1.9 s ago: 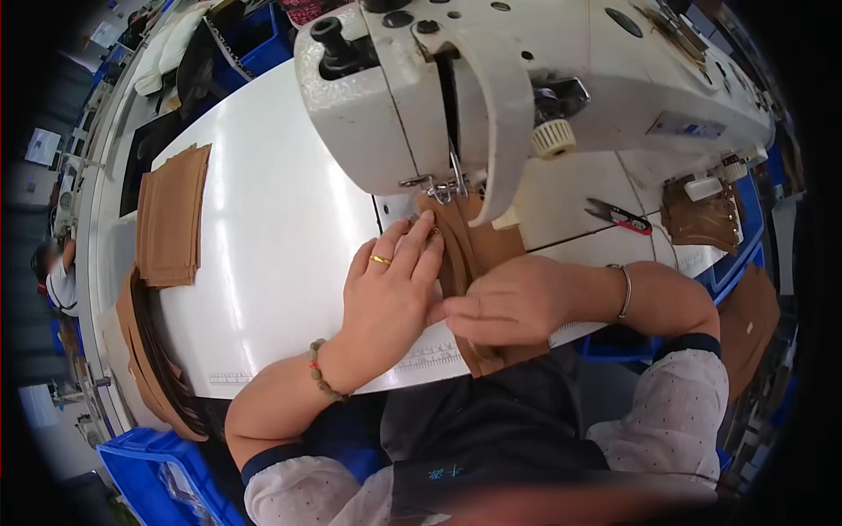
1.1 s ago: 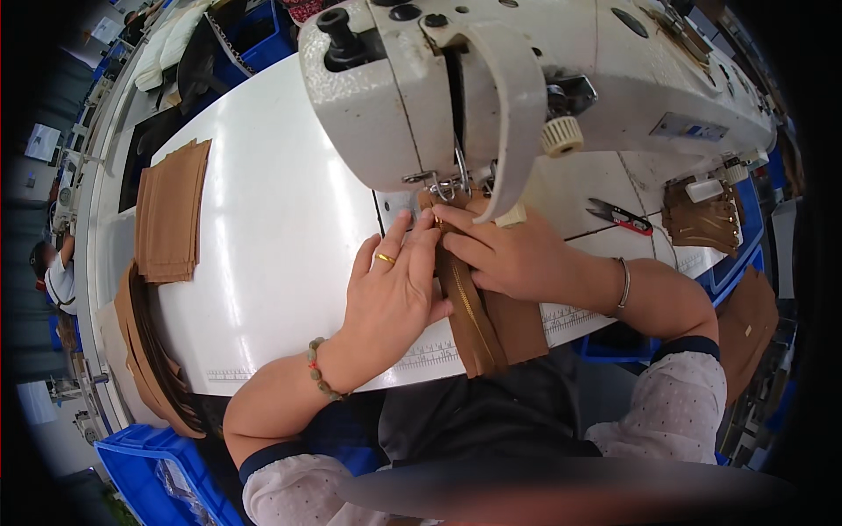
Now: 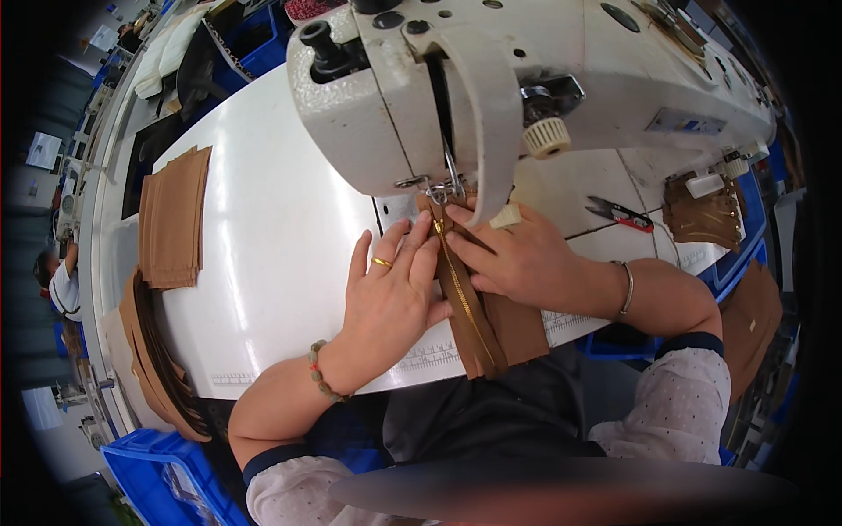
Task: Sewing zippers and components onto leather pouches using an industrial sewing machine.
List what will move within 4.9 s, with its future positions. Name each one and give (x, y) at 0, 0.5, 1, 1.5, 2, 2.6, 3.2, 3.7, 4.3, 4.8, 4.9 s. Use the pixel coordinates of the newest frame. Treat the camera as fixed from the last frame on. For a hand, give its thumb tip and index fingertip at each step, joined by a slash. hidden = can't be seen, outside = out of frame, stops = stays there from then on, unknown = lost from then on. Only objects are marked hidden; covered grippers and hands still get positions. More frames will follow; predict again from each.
gold zipper with brown fabric lining: (480, 295) (478, 293) (480, 292) (480, 288) (477, 283) (487, 272) (485, 283) (485, 279) (487, 270) stops
brown leather panel with zipper slot: hidden hidden hidden hidden hidden hidden hidden hidden (143, 345) (143, 371) (180, 388)
left hand: (441, 305)/(432, 236) (450, 310)/(433, 233) (459, 309)/(431, 222) (468, 305)/(438, 216) (448, 324)/(469, 274) (454, 351)/(471, 321) (465, 358)/(469, 322) (470, 364)/(467, 334) (147, 348)/(148, 357) (129, 372)/(118, 346) (181, 387)/(162, 342)
right hand: (473, 279)/(461, 246) (477, 288)/(456, 243) (478, 291)/(458, 238) (482, 283)/(472, 239) (499, 303)/(489, 267) (494, 365)/(495, 363) (473, 297)/(471, 255) (471, 303)/(445, 236) (478, 297)/(452, 229) (474, 302)/(453, 230) (472, 306)/(454, 230)

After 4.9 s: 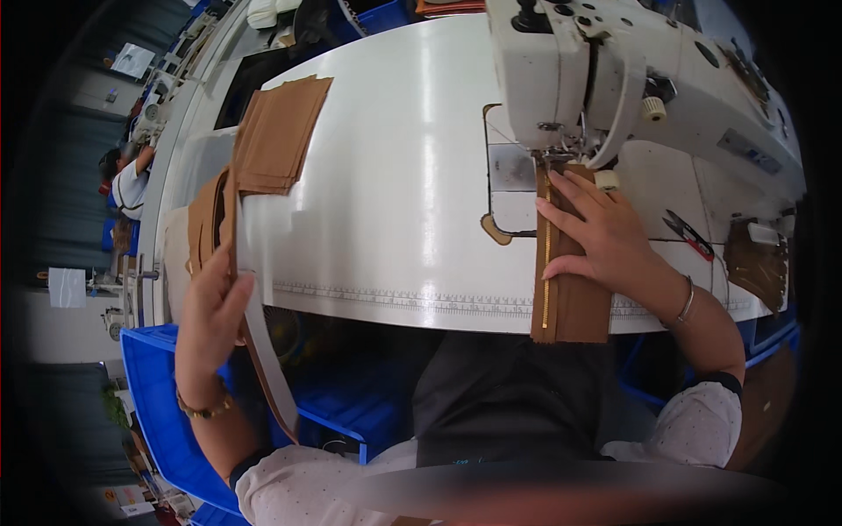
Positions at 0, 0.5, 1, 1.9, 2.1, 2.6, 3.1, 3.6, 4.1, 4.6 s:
gold zipper with brown fabric lining: (568, 252) (585, 317) (587, 318) (589, 317) (590, 316) (591, 317) (600, 317) stops
brown leather panel with zipper slot: (245, 276) (493, 289) (491, 289) (496, 290) (496, 290) (497, 291) (509, 266) stops
left hand: (247, 275)/(242, 229) (543, 330)/(555, 259) (528, 245)/(530, 190) (522, 226)/(537, 181) (521, 227)/(536, 183) (521, 229)/(535, 184) (522, 168)/(516, 148) (519, 220)/(537, 185) (511, 225)/(534, 192) (509, 226)/(534, 191)
right hand: (545, 278)/(547, 205) (559, 252)/(546, 199) (554, 273)/(547, 211) (553, 276)/(546, 206) (554, 272)/(546, 206) (557, 271)/(547, 206) (565, 261)/(547, 209) stops

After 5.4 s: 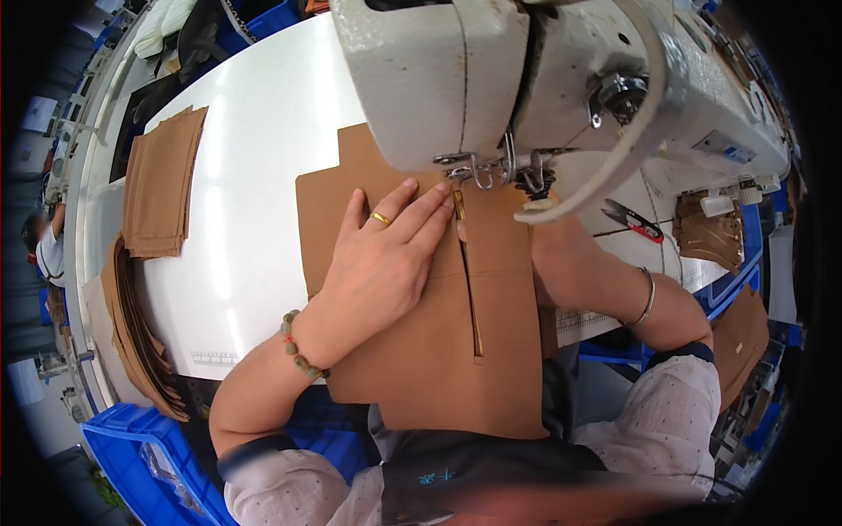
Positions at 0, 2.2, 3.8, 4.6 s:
gold zipper with brown fabric lining: (549, 329) (471, 268) (478, 262) (478, 265)
left hand: (418, 245)/(446, 201) (450, 259)/(444, 198) (454, 258)/(446, 190) (466, 274)/(448, 195)

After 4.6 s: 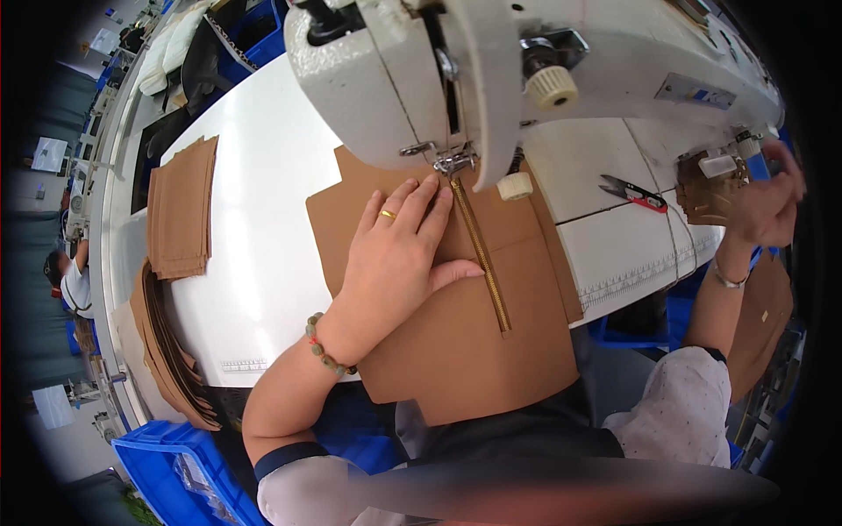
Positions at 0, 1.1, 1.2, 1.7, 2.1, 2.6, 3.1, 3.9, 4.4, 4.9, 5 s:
gold zipper with brown fabric lining: (482, 255) (479, 269) (479, 269) (482, 272) (478, 270) (480, 269) (473, 256) (472, 253) (472, 248) stops
brown leather panel with zipper slot: (445, 274) (445, 286) (445, 286) (447, 287) (446, 280) (447, 281) (441, 278) (435, 264) (431, 262) (431, 259) (437, 262)
left hand: (472, 266)/(445, 192) (465, 278)/(438, 200) (466, 280)/(440, 202) (466, 291)/(448, 209) (465, 285)/(446, 206) (461, 284)/(444, 205) (458, 278)/(438, 203) (437, 345)/(442, 313) (428, 345)/(434, 311) (436, 353)/(443, 317) (451, 374)/(465, 325)
right hand: (782, 163)/(777, 138) (484, 210)/(487, 185) (479, 229)/(478, 200) (480, 249)/(465, 210) (477, 247)/(468, 207) (478, 248)/(468, 205) (476, 244)/(463, 196) (515, 338)/(513, 326) (516, 338)/(507, 326) (520, 344)/(508, 334) (522, 353)/(507, 340)

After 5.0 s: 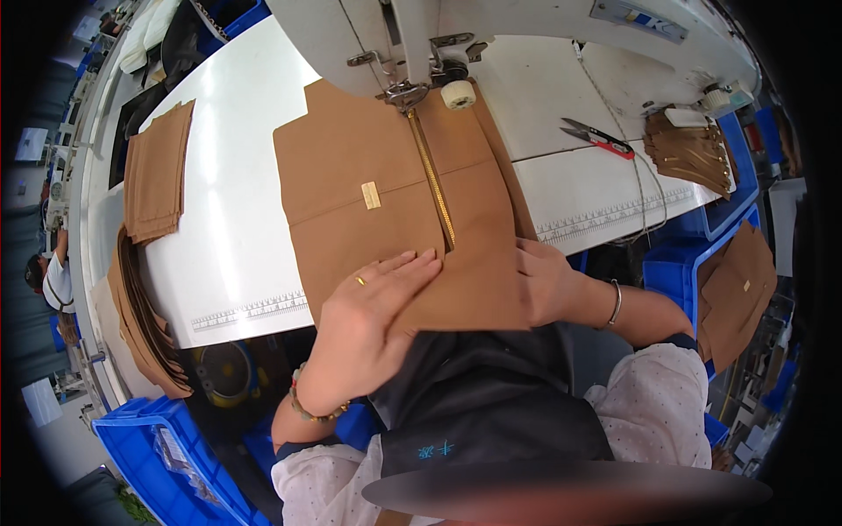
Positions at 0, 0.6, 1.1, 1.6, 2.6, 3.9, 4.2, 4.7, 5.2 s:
gold zipper with brown fabric lining: (434, 181) (435, 187) (434, 186) (432, 184) (436, 198) (435, 187) (435, 190) (425, 166) (423, 166)
brown leather panel with zipper slot: (400, 200) (403, 202) (403, 203) (401, 201) (397, 209) (398, 208) (398, 201) (396, 175) (395, 175)
left hand: (417, 314)/(429, 260) (433, 315)/(454, 268) (459, 329)/(455, 272) (465, 331)/(454, 272) (445, 274)/(423, 178) (442, 263)/(420, 168) (443, 261)/(421, 180) (426, 209)/(405, 137) (424, 201)/(403, 132)
right hand: (492, 298)/(475, 282) (487, 301)/(468, 282) (498, 306)/(485, 288) (481, 276)/(478, 254) (443, 213)/(438, 169) (451, 198)/(450, 142) (469, 257)/(444, 183) (452, 216)/(431, 147) (449, 207)/(434, 144)

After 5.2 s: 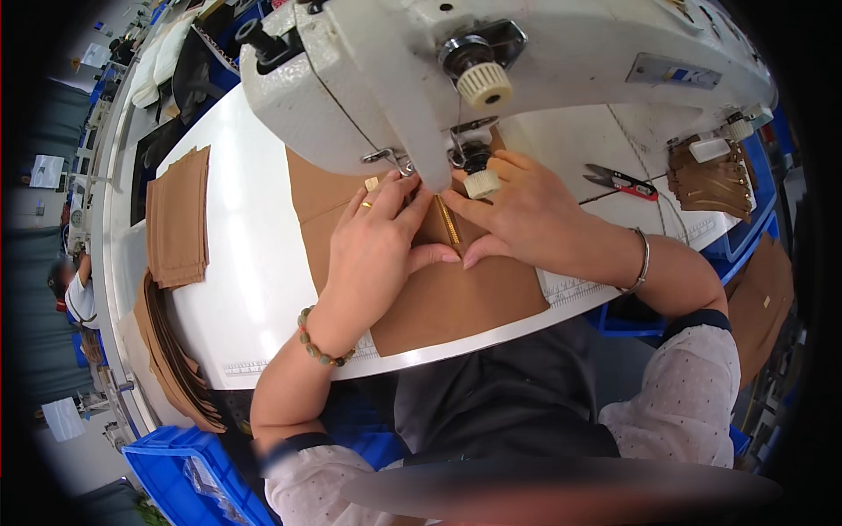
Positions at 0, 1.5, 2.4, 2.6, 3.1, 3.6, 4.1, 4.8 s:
gold zipper with brown fabric lining: (446, 221) (441, 200) (435, 185) (431, 183) hidden hidden hidden (519, 157)
brown leather panel with zipper slot: (418, 231) (396, 195) (382, 187) (379, 186) (374, 188) (371, 186) (369, 183) (512, 178)
left hand: (449, 257)/(424, 186) (454, 255)/(430, 198) (454, 262)/(425, 193) (454, 258)/(426, 191) (453, 255)/(428, 193) (450, 245)/(423, 188) (449, 242)/(419, 187) (392, 189)/(383, 184)
right hand: (474, 261)/(457, 198) (466, 237)/(459, 196) (466, 234)/(460, 195) (463, 217)/(465, 193) (460, 225)/(459, 193) (461, 219)/(452, 185) (462, 219)/(454, 185) (519, 295)/(498, 253)

